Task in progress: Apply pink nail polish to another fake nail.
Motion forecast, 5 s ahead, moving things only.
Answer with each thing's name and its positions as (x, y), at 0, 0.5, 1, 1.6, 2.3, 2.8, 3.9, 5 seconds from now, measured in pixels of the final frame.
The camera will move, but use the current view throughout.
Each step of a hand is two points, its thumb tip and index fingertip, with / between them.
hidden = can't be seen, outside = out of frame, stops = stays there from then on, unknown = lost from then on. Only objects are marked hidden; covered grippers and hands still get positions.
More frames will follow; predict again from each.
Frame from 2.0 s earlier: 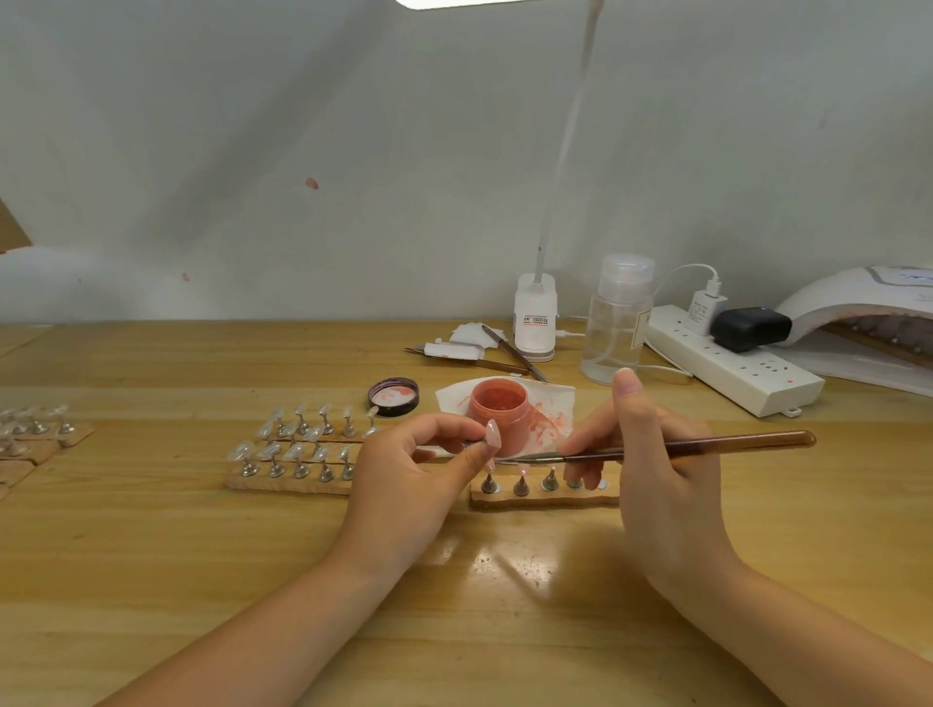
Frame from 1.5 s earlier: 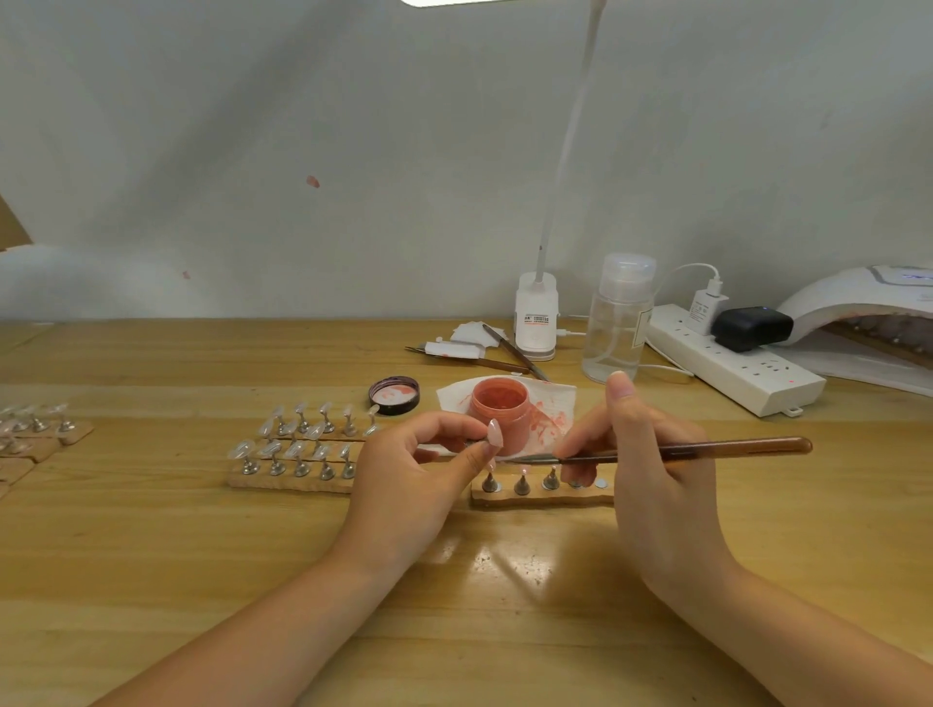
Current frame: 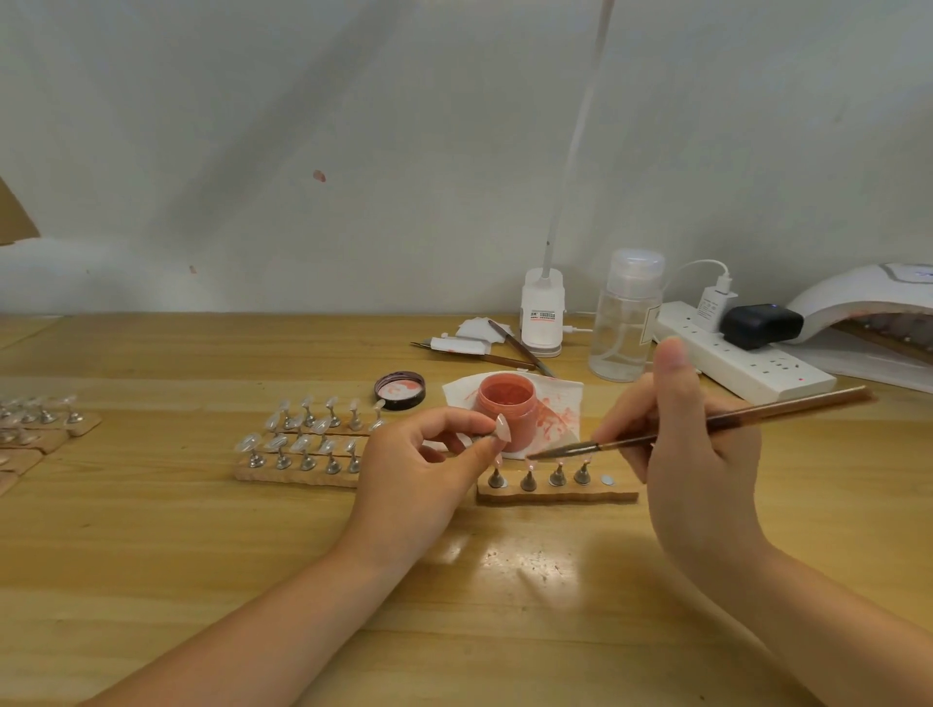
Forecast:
brown-handled nail brush: (703, 423) (648, 479) (656, 500) (659, 489) (645, 493) (644, 488) (655, 484) (676, 461)
right hand: (658, 340)/(584, 423) (565, 401)/(536, 424) (587, 413)/(536, 458) (596, 399)/(540, 446) (589, 405)/(529, 451) (599, 398)/(527, 448) (598, 401)/(537, 458) (623, 379)/(554, 435)

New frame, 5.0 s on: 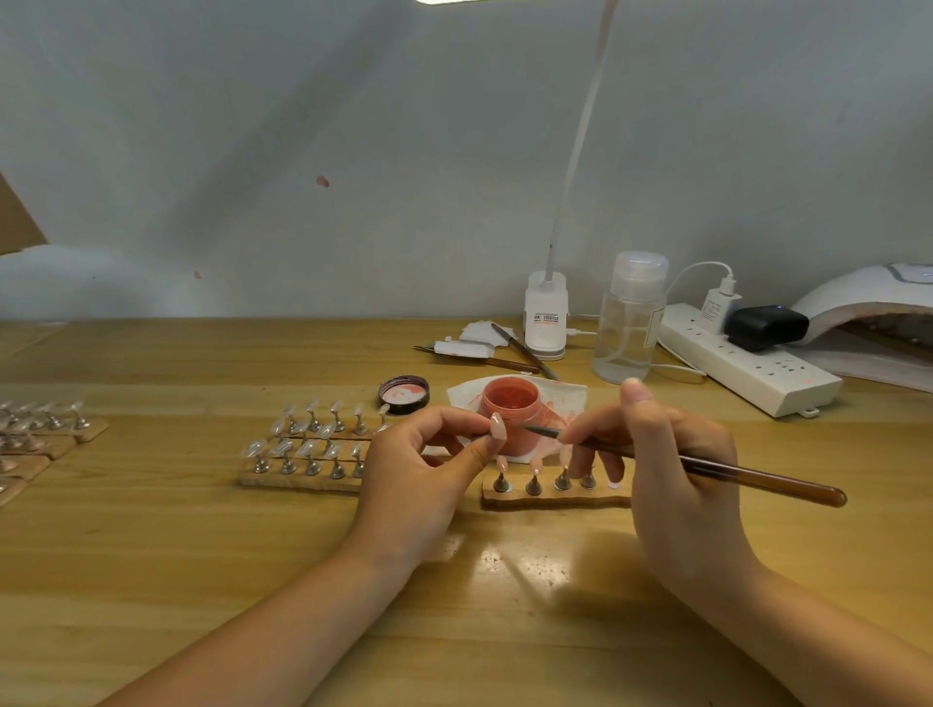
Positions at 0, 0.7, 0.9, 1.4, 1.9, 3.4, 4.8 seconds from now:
brown-handled nail brush: (682, 465) (651, 456) (665, 471) (650, 480) (655, 465) (678, 465) (608, 467)
pink fake nail on metal stand: (496, 429) (495, 428) (493, 428) (488, 427) (499, 422) (505, 431) (531, 433)
left hand: (509, 435)/(505, 428) (506, 435)/(503, 424) (504, 438)/(502, 425) (504, 430)/(502, 419) (507, 433)/(519, 413) (509, 441)/(522, 426) (544, 465)/(550, 420)
right hand: (628, 383)/(559, 439) (600, 381)/(538, 431) (604, 393)/(547, 457) (582, 400)/(531, 469) (594, 392)/(543, 426) (626, 387)/(559, 458) (505, 451)/(530, 384)

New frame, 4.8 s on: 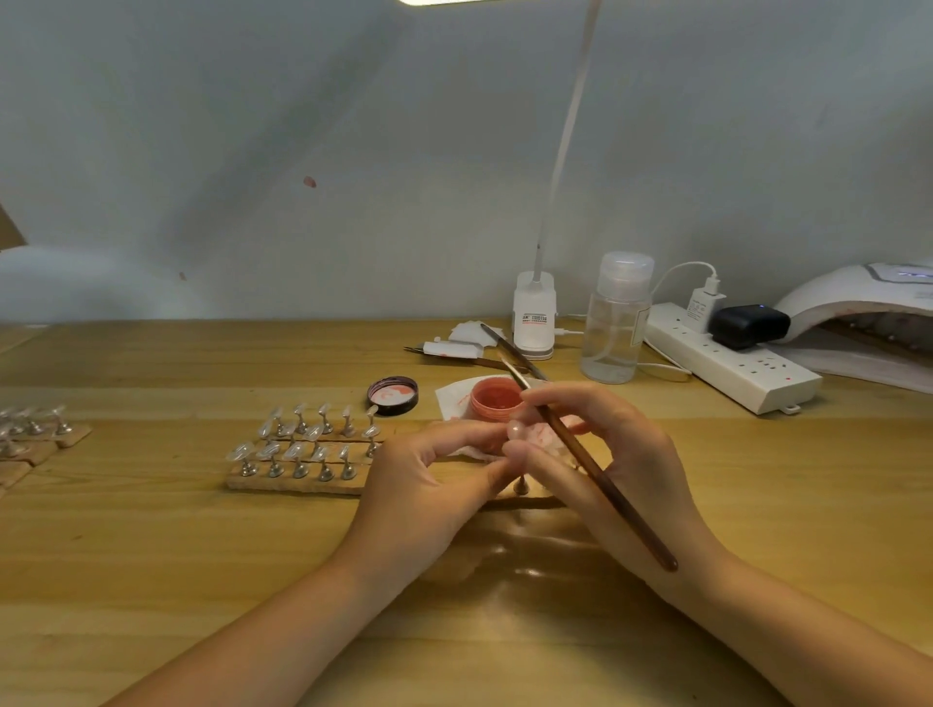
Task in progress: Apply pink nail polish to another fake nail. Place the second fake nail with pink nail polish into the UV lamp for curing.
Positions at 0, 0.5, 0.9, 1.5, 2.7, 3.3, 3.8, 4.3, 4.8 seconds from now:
brown-handled nail brush: (590, 466) (692, 462) (672, 474) (657, 468) (613, 414) stops
pink fake nail on metal stand: (516, 433) (615, 447) (605, 469) (601, 464) (806, 403) outside outside (910, 359) hidden
wooden holder strip with pink nails: (534, 499) (534, 499) (553, 492) (553, 481) (763, 407) outside outside (908, 344) (904, 343)
wooden holder strip with pink nails: (885, 343) (885, 343) (885, 343) (885, 343) (885, 343) (885, 343) (885, 343) (885, 343) (904, 358)
left hand: (529, 465)/(535, 420) (541, 500)/(527, 428) (525, 494)/(521, 443) (518, 483)/(508, 438) (711, 410)/(710, 347) (932, 368)/(906, 303) outside (923, 367)/(924, 375) (896, 360)/(920, 374)
right hand: (491, 451)/(515, 385) (621, 449)/(612, 398) (607, 474)/(593, 423) (621, 462)/(601, 403) (813, 340)/(769, 379) outside outside (922, 368)/(902, 389) outside/(922, 352)

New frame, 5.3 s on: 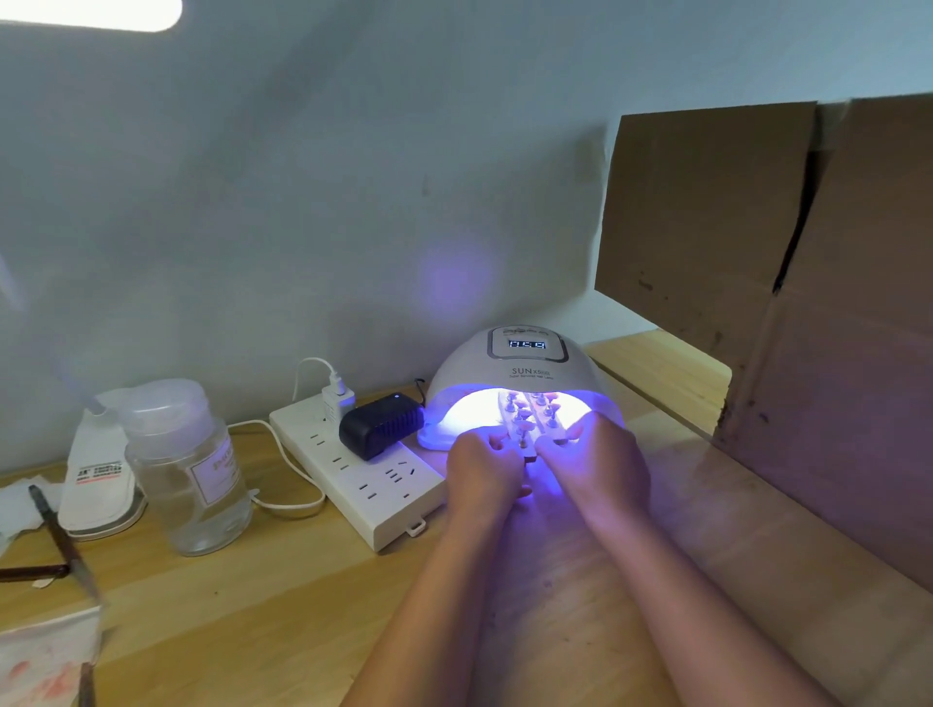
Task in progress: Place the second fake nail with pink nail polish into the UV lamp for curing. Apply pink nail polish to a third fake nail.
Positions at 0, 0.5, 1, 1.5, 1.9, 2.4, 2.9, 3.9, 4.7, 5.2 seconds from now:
left hand: (507, 440)/(517, 459) (505, 433)/(517, 462) (498, 451)/(505, 463) (495, 463)/(502, 464) (502, 453)/(527, 431) (505, 436)/(515, 420) (516, 433)/(528, 474) unknown
right hand: (542, 433)/(563, 441) (534, 442)/(568, 431) (531, 426)/(568, 431) (548, 431)/(560, 399) (570, 405)/(563, 417) (541, 329)/(515, 323) (551, 338)/(540, 311) (144, 631)/(180, 693) unknown

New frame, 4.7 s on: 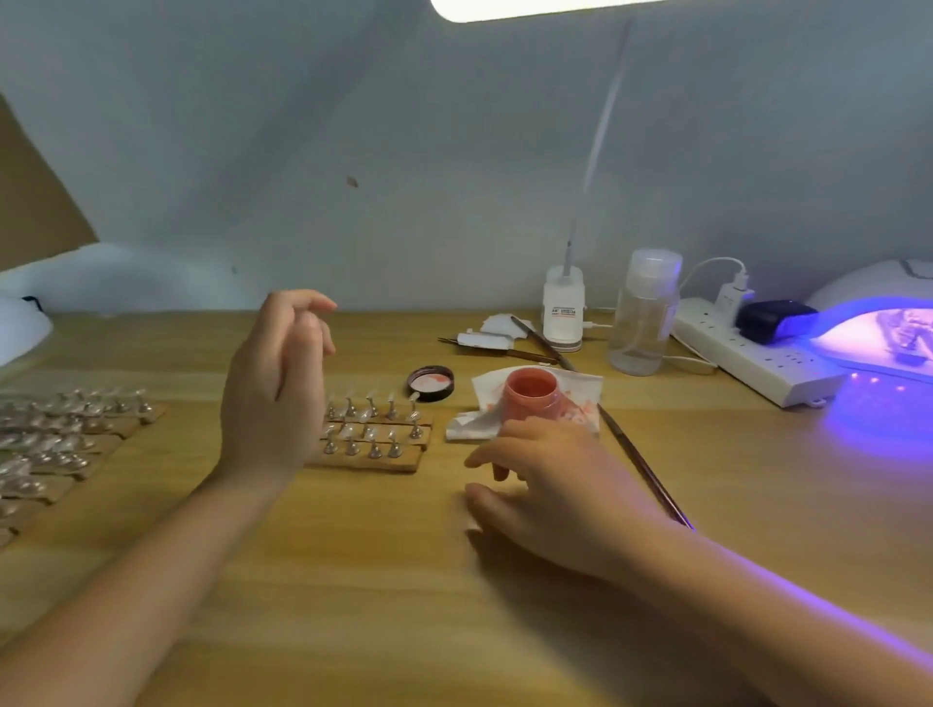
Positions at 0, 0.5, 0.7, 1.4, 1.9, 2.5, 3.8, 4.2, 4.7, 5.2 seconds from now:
brown-handled nail brush: (644, 466) (644, 466) (644, 466) (644, 466) (644, 466) (659, 477) (576, 317) (563, 319) (617, 320) (628, 315)
wooden holder strip with clear nails: (354, 459) (348, 459) (348, 458) (536, 501) (561, 482) (561, 475) (555, 460) stops
clear fake nail on metal stand: (306, 440) (306, 440) (303, 438) (481, 488) (506, 457) (509, 453) (508, 442) stops
left hand: (311, 317)/(343, 309) (262, 395)/(277, 406) (274, 401)/(286, 418) (471, 517)/(476, 465) (513, 475)/(510, 449) (525, 465)/(515, 443) (525, 457)/(519, 436) (518, 450)/(522, 446) stops
right hand: (449, 480)/(441, 450) (383, 456)/(401, 436) (390, 451)/(406, 440) (591, 493)/(584, 468) (624, 442)/(647, 448) (618, 452)/(635, 464) (527, 305)/(557, 334) (509, 313)/(540, 336) (576, 296)/(601, 321) (595, 297)/(614, 316)

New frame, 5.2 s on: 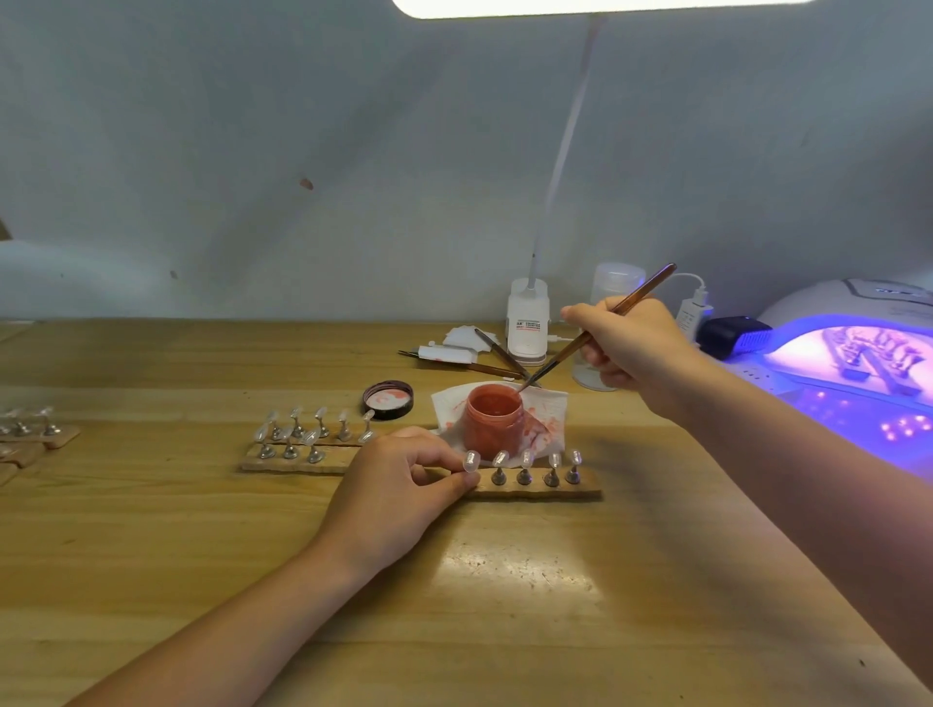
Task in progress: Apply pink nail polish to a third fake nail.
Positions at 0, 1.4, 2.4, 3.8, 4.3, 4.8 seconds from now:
brown-handled nail brush: (595, 329) (631, 514) (614, 514) (622, 511) stops
right hand: (561, 310)/(581, 331) (570, 445)/(533, 486) (566, 444)/(521, 472) (583, 446)/(535, 501) stops

